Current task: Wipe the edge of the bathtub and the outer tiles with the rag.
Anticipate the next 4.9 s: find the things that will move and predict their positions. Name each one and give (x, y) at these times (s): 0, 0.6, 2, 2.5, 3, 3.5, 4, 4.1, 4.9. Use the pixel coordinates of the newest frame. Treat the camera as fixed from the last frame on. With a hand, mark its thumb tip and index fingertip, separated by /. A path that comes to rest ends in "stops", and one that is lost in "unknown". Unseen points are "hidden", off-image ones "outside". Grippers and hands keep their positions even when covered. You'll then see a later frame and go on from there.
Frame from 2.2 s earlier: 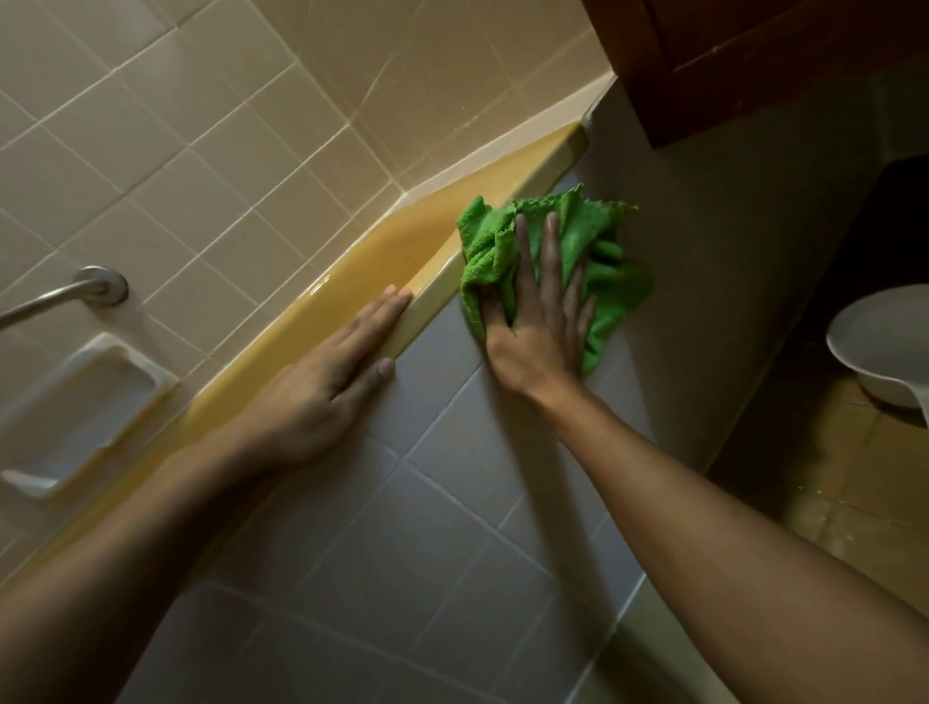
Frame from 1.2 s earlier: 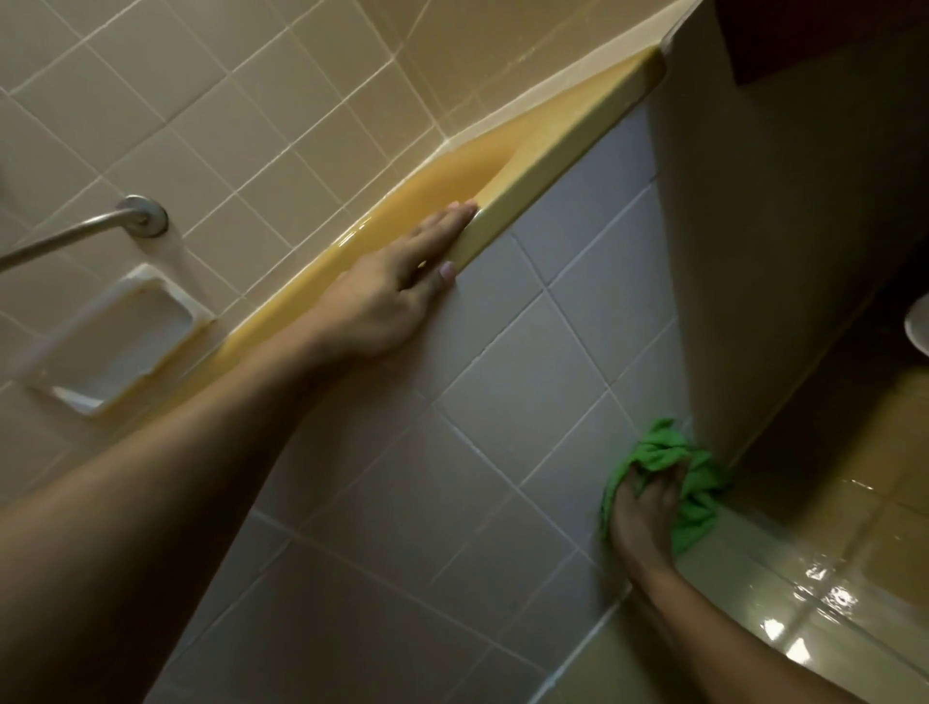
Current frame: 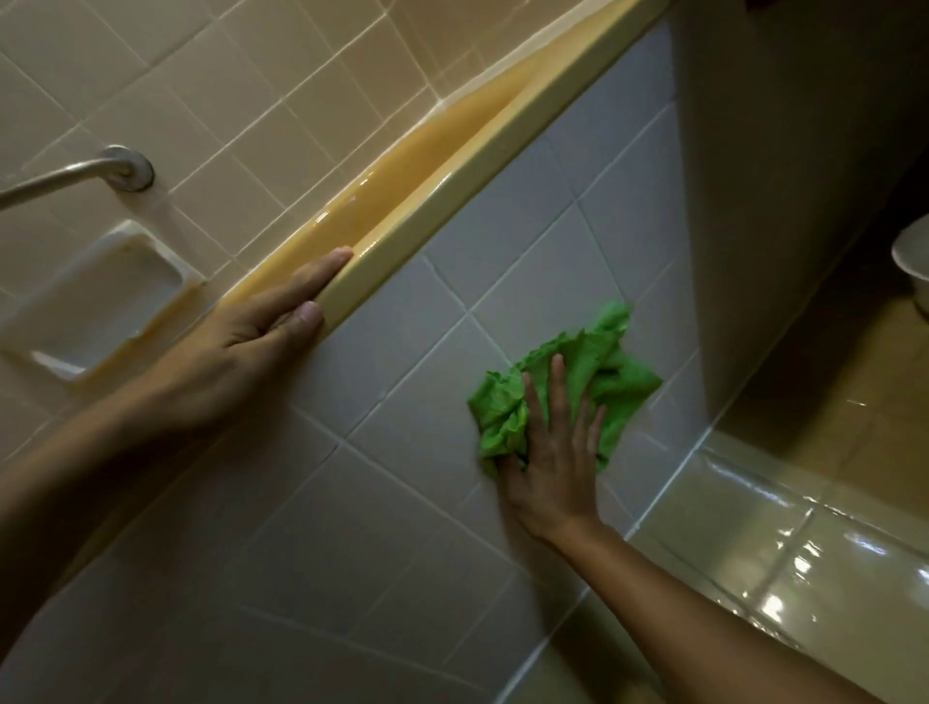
green cleaning rag: (563, 389) (680, 432) (527, 468) (351, 409) (393, 530) (479, 586) (528, 600) (497, 584) (303, 698)
left hand: (319, 306)/(350, 253) (345, 282)/(375, 221) (207, 417)/(250, 333) (143, 438)/(207, 358) (238, 394)/(281, 312) (249, 418)/(272, 322) (113, 561)/(133, 442) (100, 570)/(121, 456) outside/(23, 551)
right hand: (495, 440)/(525, 371) (658, 416)/(683, 407) (475, 471)/(538, 422) (263, 431)/(333, 346) (322, 562)/(375, 491) (425, 584)/(482, 542) (492, 581)/(547, 556) (448, 571)/(514, 535) outside/(254, 678)

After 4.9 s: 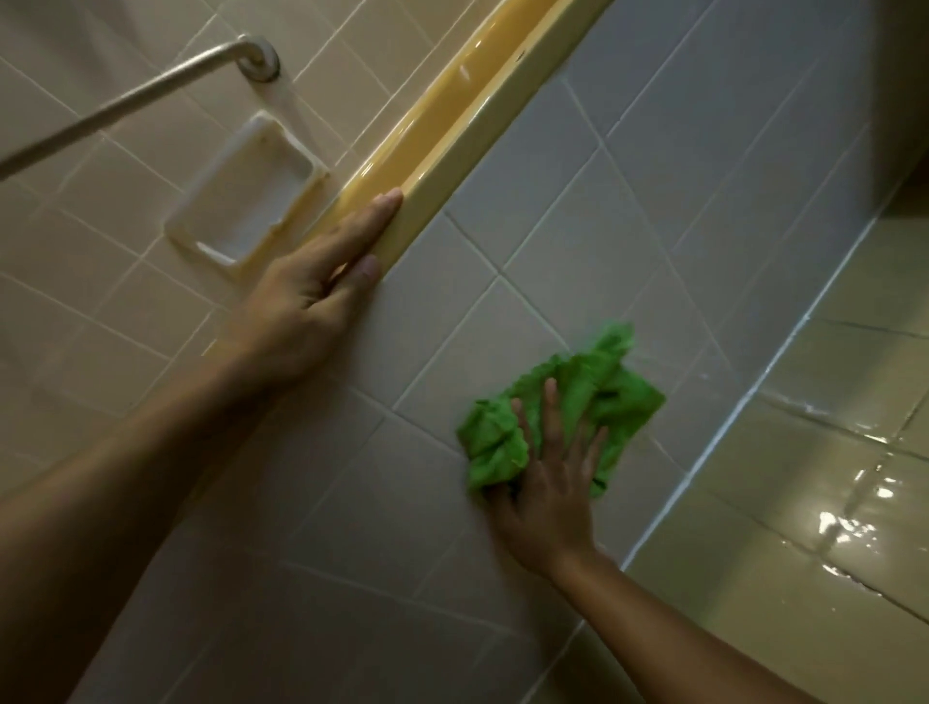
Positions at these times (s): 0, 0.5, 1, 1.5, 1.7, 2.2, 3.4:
green cleaning rag: (560, 409) (641, 490) (455, 390) (472, 448) (500, 494) (532, 583) outside
left hand: (376, 263)/(390, 195) (348, 304)/(355, 227) (405, 486)/(397, 464) (445, 478)/(400, 433) (430, 470)/(420, 425) (444, 582)/(412, 499) (406, 682)/(412, 679)
right hand: (487, 468)/(514, 397) (605, 479)/(634, 460) (426, 392)/(443, 349) (501, 432)/(437, 392) (486, 438)/(473, 349) (496, 474)/(473, 472) (462, 614)/(460, 613)

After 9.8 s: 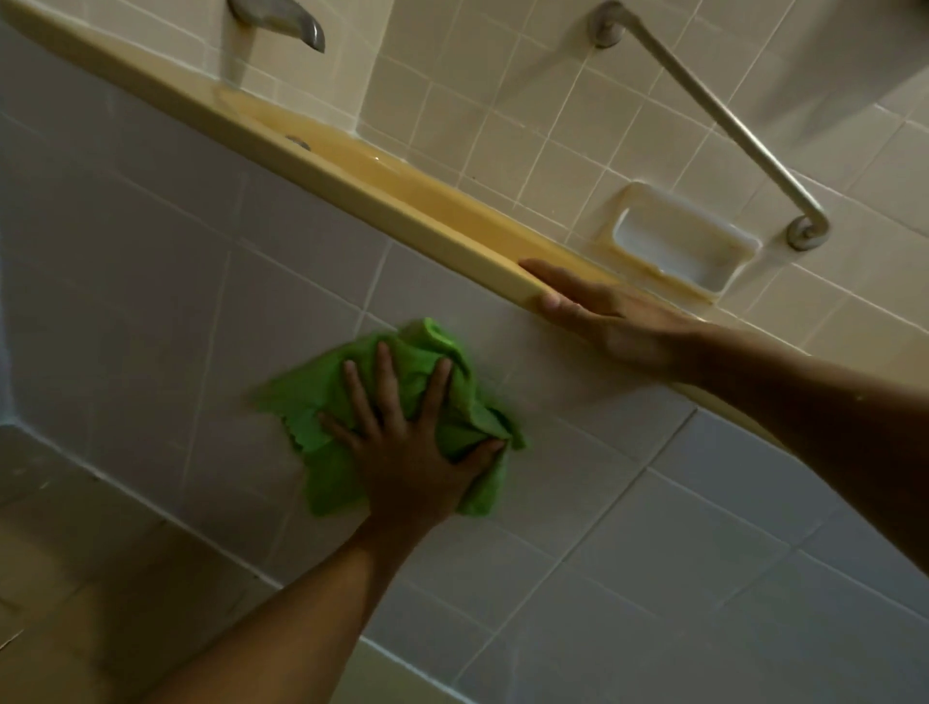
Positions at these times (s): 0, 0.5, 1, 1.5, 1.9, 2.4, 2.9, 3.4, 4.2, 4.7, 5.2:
green cleaning rag: (395, 414) (313, 548) (294, 269) (262, 403) (263, 511) (232, 245) (234, 316) (203, 467) (145, 229) (142, 349) (149, 437)
left hand: (499, 433)/(439, 354) (334, 506)/(296, 520) (370, 223)/(274, 192) (330, 382)/(264, 348) (278, 464)/(241, 495) (290, 185)/(201, 175) (322, 285)/(249, 248) (210, 434)/(188, 457) (196, 202)/(179, 151) (202, 319)/(149, 294) (169, 395)/(125, 415)

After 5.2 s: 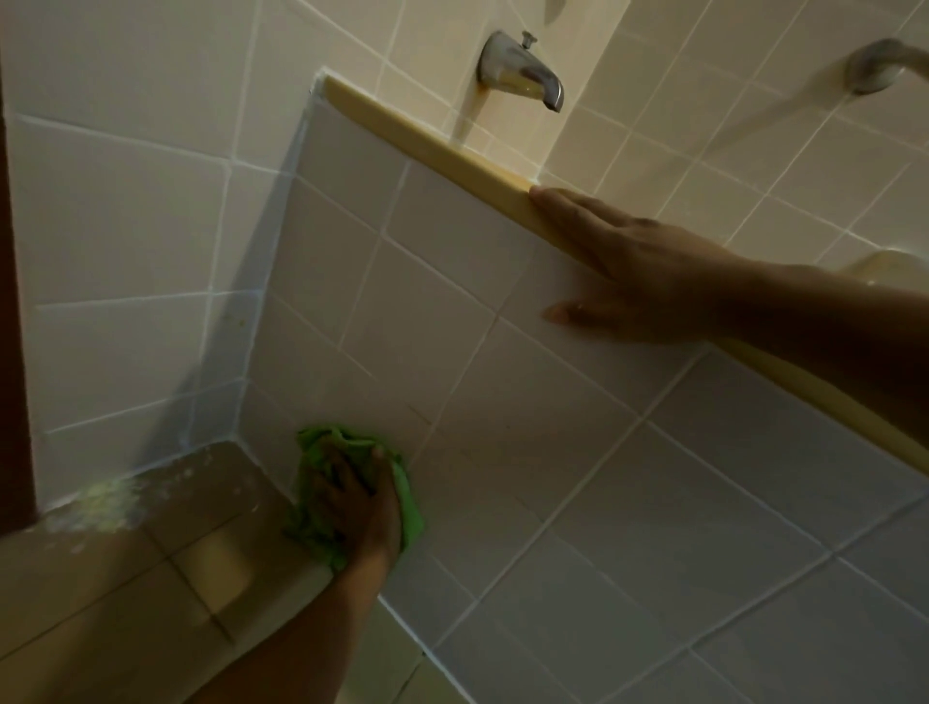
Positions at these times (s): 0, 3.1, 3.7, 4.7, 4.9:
green cleaning rag: (353, 486) (292, 439) (410, 363) (752, 334) outside
left hand: (378, 448)/(331, 457) (301, 408)/(267, 419) (491, 336)/(422, 296) (782, 232)/(768, 270) outside
right hand: (550, 314)/(540, 183) (470, 245)/(442, 137) (549, 253)/(527, 167) (927, 453)/(869, 348) outside

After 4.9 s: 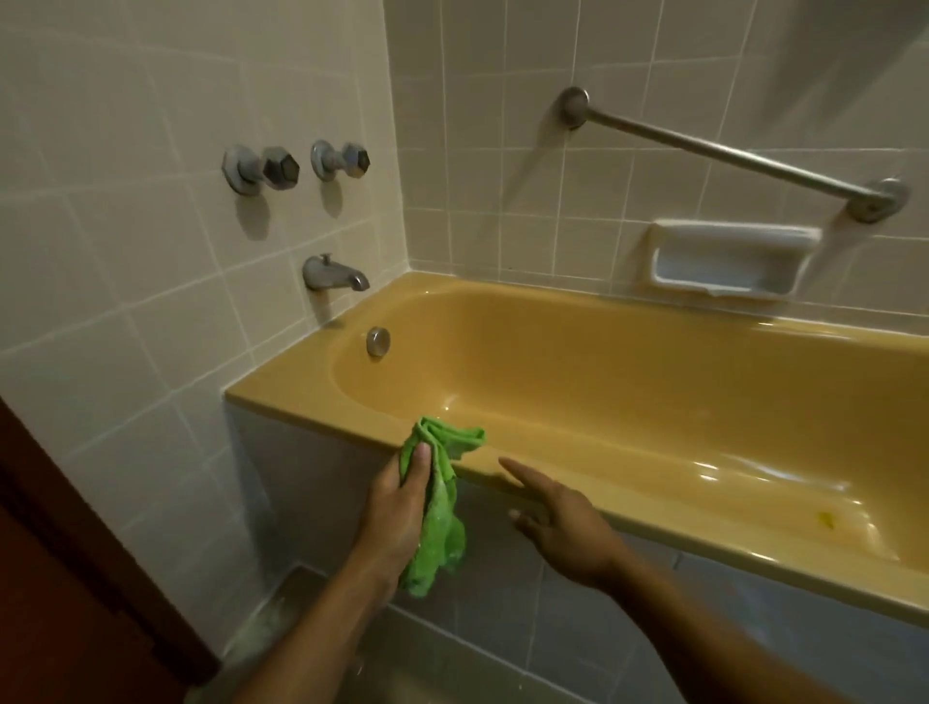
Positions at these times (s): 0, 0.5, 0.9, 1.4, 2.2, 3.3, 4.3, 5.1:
green cleaning rag: (436, 496) (393, 208) (370, 181) outside outside hidden outside outside
left hand: (426, 445)/(445, 451) (357, 77)/(407, 166) (331, 65)/(405, 152) outside outside unknown
right hand: (510, 513)/(498, 454) (505, 173)/(482, 157) (547, 109)/(546, 123) outside unknown

